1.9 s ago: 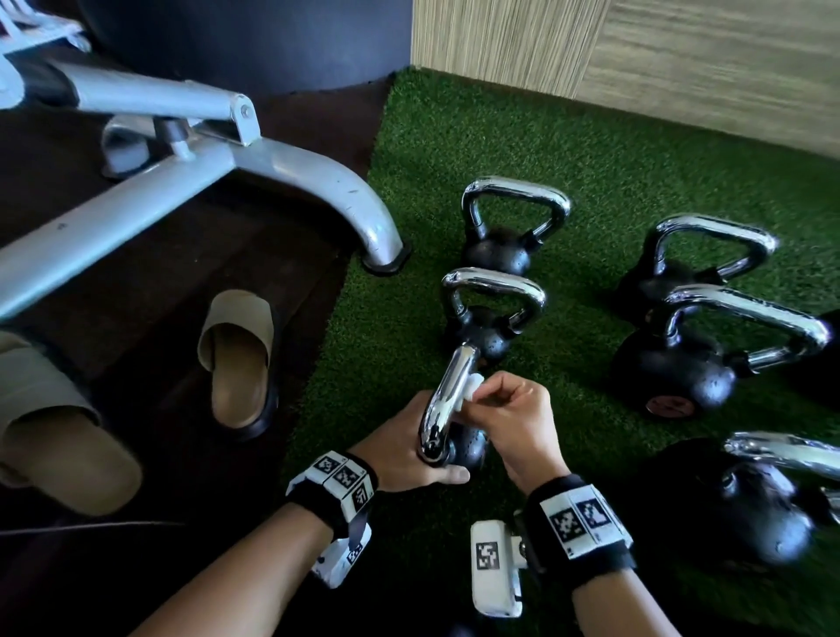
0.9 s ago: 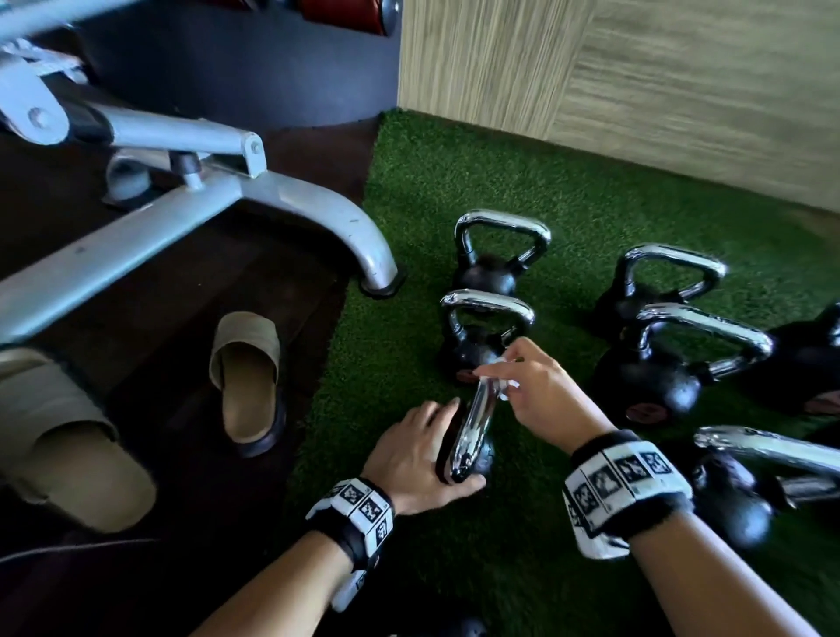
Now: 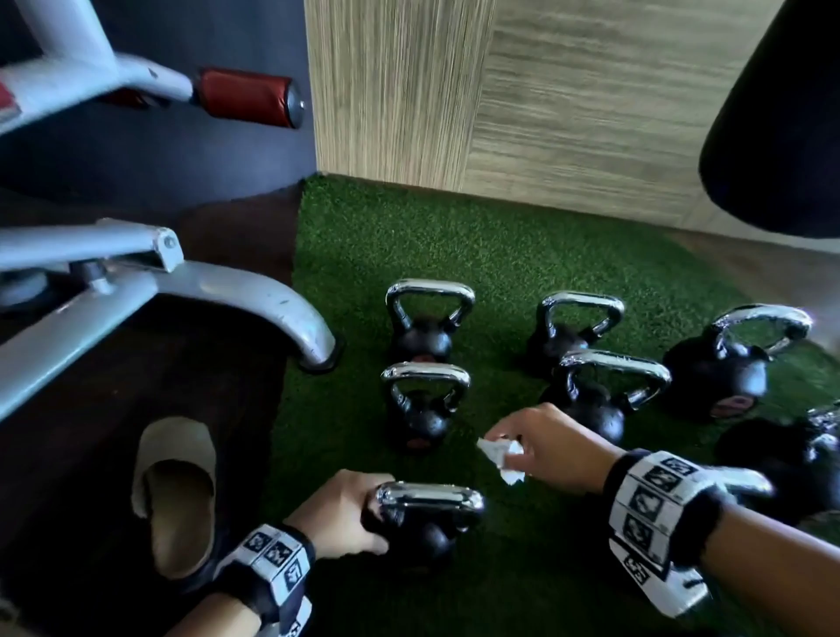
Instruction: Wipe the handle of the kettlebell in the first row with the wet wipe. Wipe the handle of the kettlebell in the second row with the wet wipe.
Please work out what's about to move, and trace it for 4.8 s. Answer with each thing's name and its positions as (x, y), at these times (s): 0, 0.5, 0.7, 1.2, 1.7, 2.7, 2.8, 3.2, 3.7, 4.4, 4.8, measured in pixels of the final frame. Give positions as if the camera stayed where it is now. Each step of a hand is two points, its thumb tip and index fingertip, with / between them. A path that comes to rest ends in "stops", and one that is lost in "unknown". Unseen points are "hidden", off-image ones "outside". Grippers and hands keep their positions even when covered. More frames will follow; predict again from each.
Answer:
white wet wipe: (501, 457) (463, 353) (451, 352) (431, 365) (470, 374) (482, 407) (491, 391) (428, 345) (437, 361) (394, 370) (389, 401)
small black kettlebell with chrome handle: (423, 523) (424, 543) (424, 543) (424, 543) (424, 543) (424, 543) (424, 543) (424, 543) (424, 543) hidden hidden
small black kettlebell with chrome handle: (423, 405) (423, 405) (423, 405) (417, 394) (425, 389) (426, 377) (429, 365) (429, 365) (429, 365) (430, 381) (426, 381)
left hand: (385, 541)/(402, 508) (366, 426)/(370, 401) (384, 424)/(381, 388) (423, 429)/(410, 405) (422, 429)/(414, 404) (378, 416)/(402, 397) (369, 383)/(389, 359) (415, 327)/(434, 335) (434, 363)/(441, 359) (388, 381)/(389, 363) (385, 404)/(386, 389)
right hand: (504, 461)/(489, 452) (458, 354)/(462, 346) (447, 351)/(452, 347) (429, 365)/(424, 359) (477, 379)/(476, 379) (479, 417)/(484, 408) (488, 402)/(494, 387) (425, 356)/(441, 335) (470, 421)/(467, 389) (439, 419)/(446, 406) (437, 416)/(445, 402)

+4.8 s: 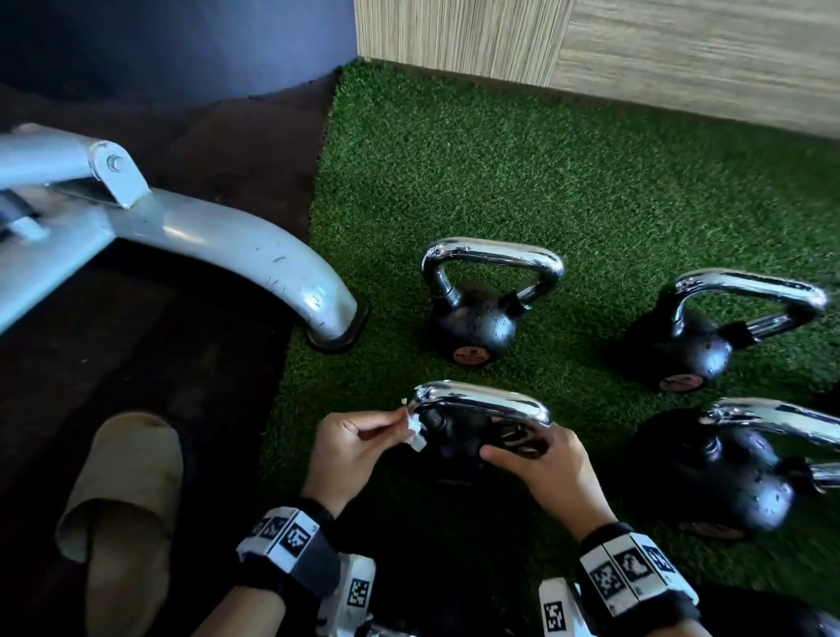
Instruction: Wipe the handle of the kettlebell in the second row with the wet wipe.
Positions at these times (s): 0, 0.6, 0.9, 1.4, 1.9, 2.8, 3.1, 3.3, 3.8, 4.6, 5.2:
white wet wipe: (413, 428) (459, 388) (465, 380) (470, 394) (448, 478) (449, 369) (469, 370) (529, 351) (481, 400) (458, 354) (417, 398)
small black kettlebell with chrome handle: (470, 428) (473, 432) (473, 429) (472, 428) (470, 433) (481, 437) (481, 437) (481, 437) (466, 425) (449, 417) (421, 405)
left hand: (408, 431)/(410, 412) (466, 389)/(462, 376) (470, 373)/(470, 360) (464, 399)/(469, 380) (446, 487)/(451, 471) (432, 369)/(444, 374) (426, 342)/(463, 371) (432, 440)/(447, 374) (467, 462)/(483, 390) (469, 482)/(448, 401) (440, 454)/(442, 432)
right hand: (483, 455)/(497, 429) (469, 459)/(477, 423) (460, 450)/(467, 417) (461, 448)/(462, 421) (456, 454)/(464, 421) (452, 400)/(461, 349) (465, 387)/(471, 359) (525, 354)/(534, 350) (474, 402)/(473, 394) (473, 360)/(457, 342) (430, 404)/(412, 387)

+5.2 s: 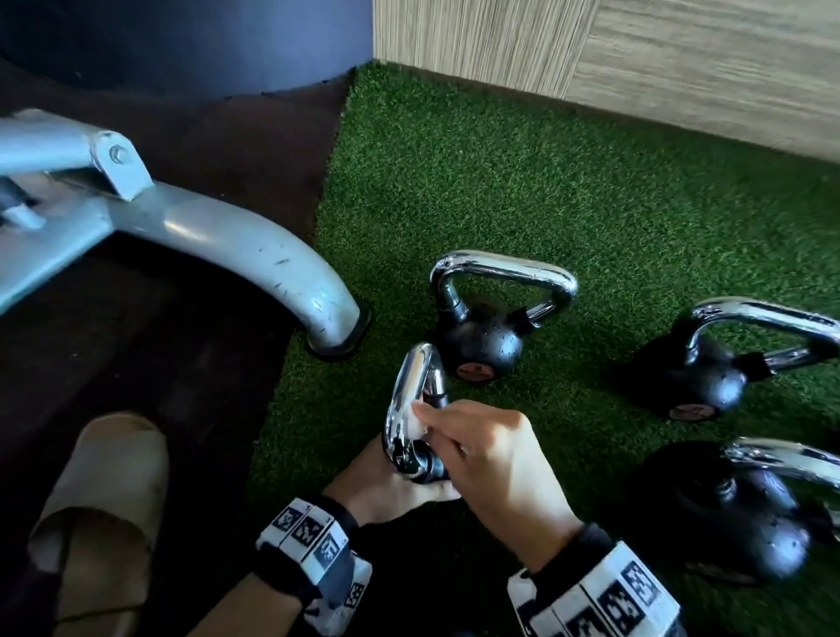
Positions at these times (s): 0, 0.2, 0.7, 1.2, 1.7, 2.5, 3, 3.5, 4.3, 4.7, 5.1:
white wet wipe: (419, 419) (427, 428) (444, 467) (457, 445) (470, 422) (451, 404) (464, 385) hidden hidden (553, 460) (568, 455)
small black kettlebell with chrome handle: (423, 427) (428, 430) (432, 427) (455, 450) (454, 443) (440, 439) (442, 439) (461, 452) (469, 439) (469, 457) (471, 458)
left hand: (439, 476)/(442, 453) (459, 486)/(457, 444) (463, 497)/(449, 443) (473, 522)/(469, 410) (458, 509)/(468, 439) (458, 505)/(454, 427) (457, 510)/(456, 423) (469, 522)/(473, 404) (462, 406)/(479, 390) (425, 456)/(419, 437) (380, 432)/(416, 417)
right hand: (433, 426)/(414, 407) (428, 431)/(428, 423) (443, 470)/(441, 477) (448, 476)/(444, 483) (458, 434)/(452, 420) (441, 406)/(453, 406) (455, 386)/(466, 395) (487, 428)/(495, 435) (465, 508)/(505, 501) (536, 473)/(530, 449) (554, 469)/(541, 443)

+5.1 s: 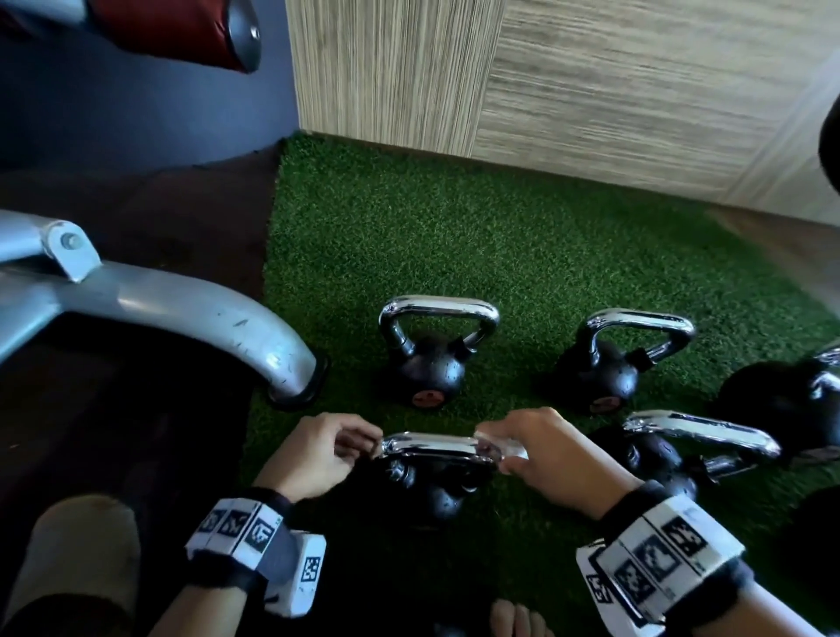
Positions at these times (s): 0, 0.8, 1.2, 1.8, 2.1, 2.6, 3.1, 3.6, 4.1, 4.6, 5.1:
white wet wipe: (509, 449) (478, 290) (477, 302) (495, 308) (504, 340) (489, 361) (467, 303) (437, 277) (427, 292) (381, 308) (385, 331)
small black kettlebell with chrome handle: (433, 352) (435, 349) (434, 349) (433, 350) (434, 350) (431, 353) (445, 338) (445, 338) (436, 347) stops
left hand: (351, 464)/(382, 443) (432, 374)/(411, 333) (431, 373)/(411, 330) (436, 371)/(409, 333) (435, 369)/(409, 334) (433, 372)/(408, 349) (424, 287)/(427, 291) (434, 272)/(433, 255) (430, 286)/(432, 283) (375, 299)/(383, 304) (393, 341)/(389, 358)
right hand: (500, 463)/(488, 444) (469, 292)/(470, 278) (479, 301)/(473, 308) (497, 310)/(492, 297) (494, 341)/(497, 336) (483, 368)/(483, 356) (472, 310)/(474, 296) (487, 316)/(501, 290) (449, 354)/(462, 335) (450, 361)/(462, 347) (448, 361)/(457, 338)

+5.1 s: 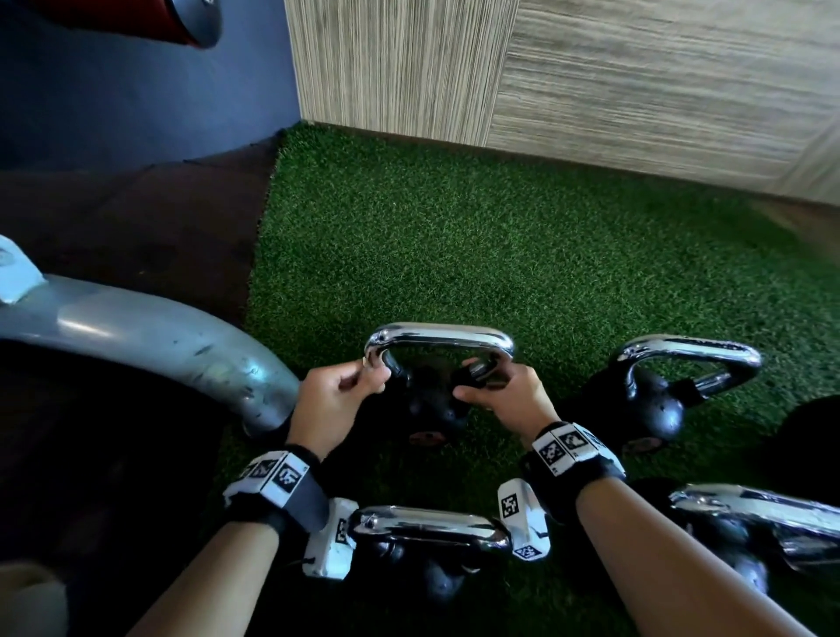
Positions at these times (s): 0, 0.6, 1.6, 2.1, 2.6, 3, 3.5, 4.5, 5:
white wet wipe: (374, 361) hidden (441, 302) (418, 384) (413, 412) (408, 354) (452, 319) (460, 330) (457, 305)
left hand: (384, 373)/(378, 395) (430, 330)/(433, 342) (439, 306)/(444, 297) (413, 389)/(430, 386) (413, 414)/(415, 419) (400, 355)/(409, 341) (437, 322)/(445, 303) (455, 428)/(437, 353) (446, 423)/(424, 357)
right hand: (451, 396)/(462, 367) (455, 388)/(448, 376) (430, 391)/(434, 374) (430, 393)/(434, 373) (430, 394)/(434, 372) (463, 360)/(470, 343) (466, 324)/(450, 318) (455, 328)/(456, 323) (464, 311)/(451, 295)

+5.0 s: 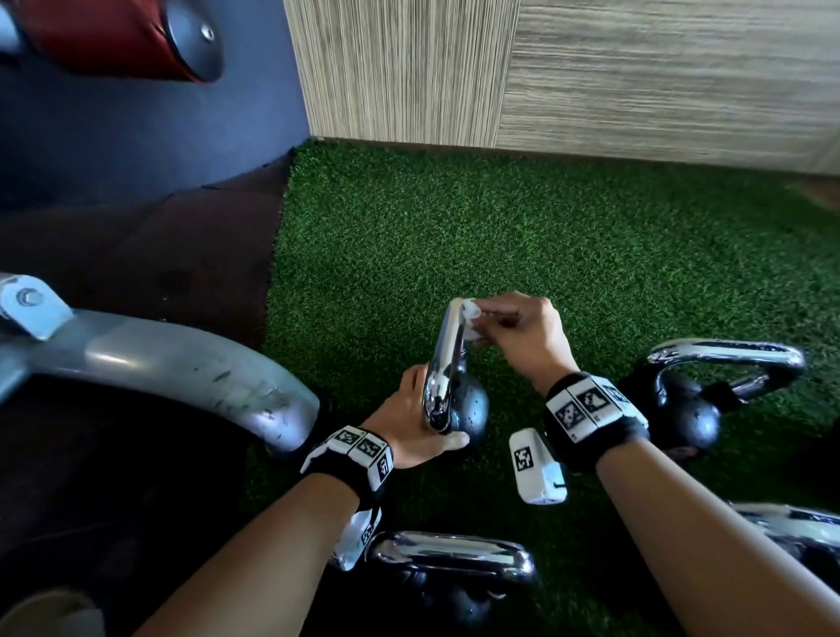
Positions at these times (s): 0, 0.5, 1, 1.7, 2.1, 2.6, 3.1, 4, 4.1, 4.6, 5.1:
white wet wipe: (470, 318) (439, 361) (442, 390) (445, 394) (457, 360) (469, 339) (447, 328) (482, 316) (484, 320) (498, 352) (707, 400)
small black kettlebell with chrome handle: (453, 385) (446, 377) (440, 372) (448, 378) (450, 383) (452, 385) (451, 384) (457, 387) (457, 387) (450, 394) (450, 461)
left hand: (465, 439)/(440, 371) (466, 423)/(451, 378) (464, 412)/(456, 384) (460, 433)/(460, 412) (461, 445)/(439, 365) (458, 441)/(432, 370) (437, 439)/(425, 371) (452, 393)/(453, 373) (441, 393)/(460, 362) (423, 386)/(465, 320) (507, 435)/(536, 394)
right hand: (478, 323)/(463, 308) (446, 362)/(445, 352) (445, 389)/(443, 378) (444, 390)/(430, 386) (454, 370)/(443, 358) (458, 348)/(467, 340) (469, 330)/(472, 330) (479, 323)/(457, 300) (482, 325)/(459, 305) (523, 354)/(505, 348) (679, 429)/(685, 380)

